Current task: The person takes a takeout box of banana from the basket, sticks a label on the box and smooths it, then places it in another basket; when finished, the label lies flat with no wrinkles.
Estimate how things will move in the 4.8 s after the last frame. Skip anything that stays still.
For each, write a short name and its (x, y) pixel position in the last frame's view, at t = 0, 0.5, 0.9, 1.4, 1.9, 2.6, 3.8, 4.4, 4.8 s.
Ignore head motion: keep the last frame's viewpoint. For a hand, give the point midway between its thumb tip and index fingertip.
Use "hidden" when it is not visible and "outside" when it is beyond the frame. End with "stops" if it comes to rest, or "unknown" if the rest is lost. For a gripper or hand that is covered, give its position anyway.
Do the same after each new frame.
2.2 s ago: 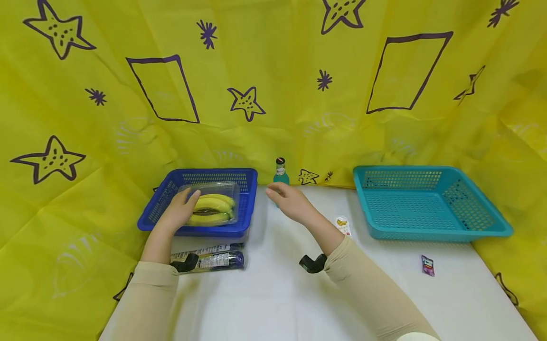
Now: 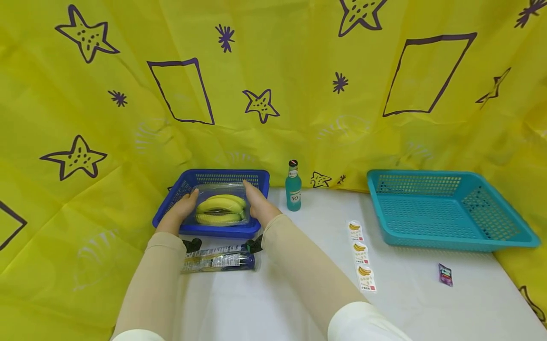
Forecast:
clear plastic box of bananas: (220, 204) (220, 204) (219, 201) (220, 197) (230, 197) (259, 198) (312, 223) (312, 232) (310, 234)

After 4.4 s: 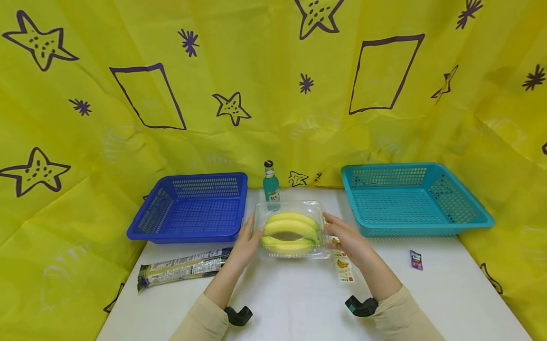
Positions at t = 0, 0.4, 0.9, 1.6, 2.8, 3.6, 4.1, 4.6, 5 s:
right hand: (328, 221) (325, 222) (324, 221) (331, 224) (341, 254) stops

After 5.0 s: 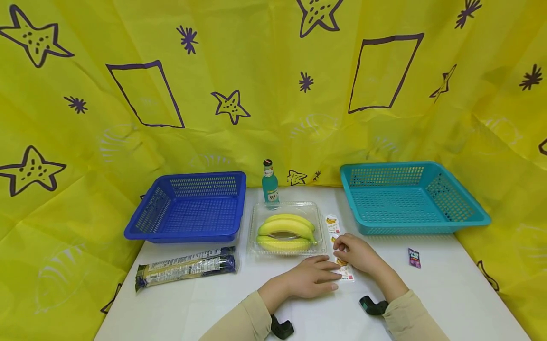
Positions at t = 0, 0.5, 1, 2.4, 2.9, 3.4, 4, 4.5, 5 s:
white banana label sticker: (336, 243) (336, 243) (336, 243) (336, 243) (336, 243) (337, 243) (340, 234) stops
right hand: (339, 252) (341, 252) (342, 255) (340, 250) (342, 252) (343, 240) (349, 230) stops

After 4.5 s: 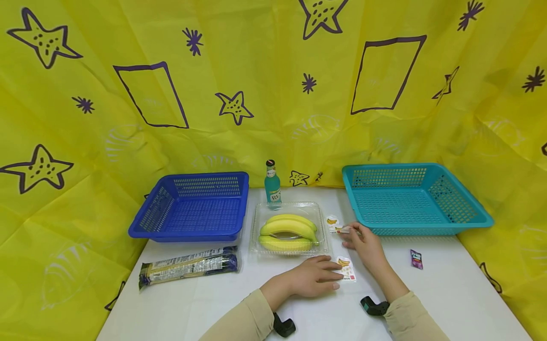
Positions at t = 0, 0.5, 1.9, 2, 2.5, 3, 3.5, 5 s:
white banana label sticker: (343, 230) (341, 230) (339, 234) (339, 233) (338, 237) (336, 233) (331, 223) (292, 214)
right hand: (351, 229) (350, 231) (347, 231) (347, 232) (345, 233) (343, 228) (337, 219) (295, 212)

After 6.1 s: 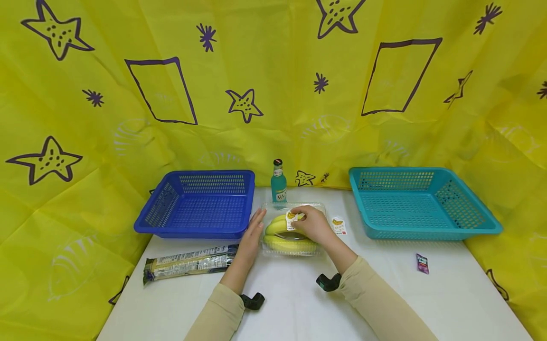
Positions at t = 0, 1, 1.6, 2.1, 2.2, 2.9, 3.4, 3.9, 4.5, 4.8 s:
left hand: (268, 216) (268, 217) (268, 217) (268, 216) (268, 217) (271, 217) (284, 211) (291, 209) stops
right hand: (295, 219) (295, 221) (301, 221) (302, 221) (302, 221) (301, 219) (304, 213) stops

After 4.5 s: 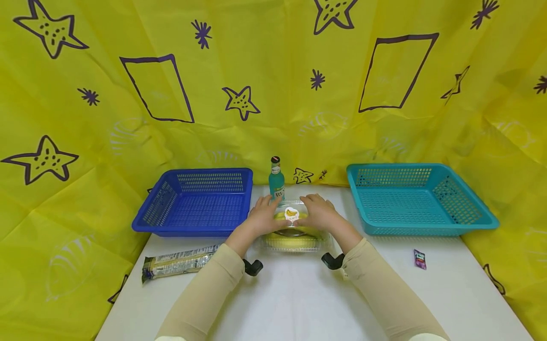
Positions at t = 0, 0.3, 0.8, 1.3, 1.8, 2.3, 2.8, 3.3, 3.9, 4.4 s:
left hand: (290, 209) (290, 206) (290, 204) (290, 203) (287, 195) (277, 201) (265, 213) (261, 214) (263, 215) (266, 212)
right hand: (302, 210) (301, 208) (300, 206) (300, 205) (303, 199) (317, 200) (335, 211) (334, 215) (329, 217) (333, 213)

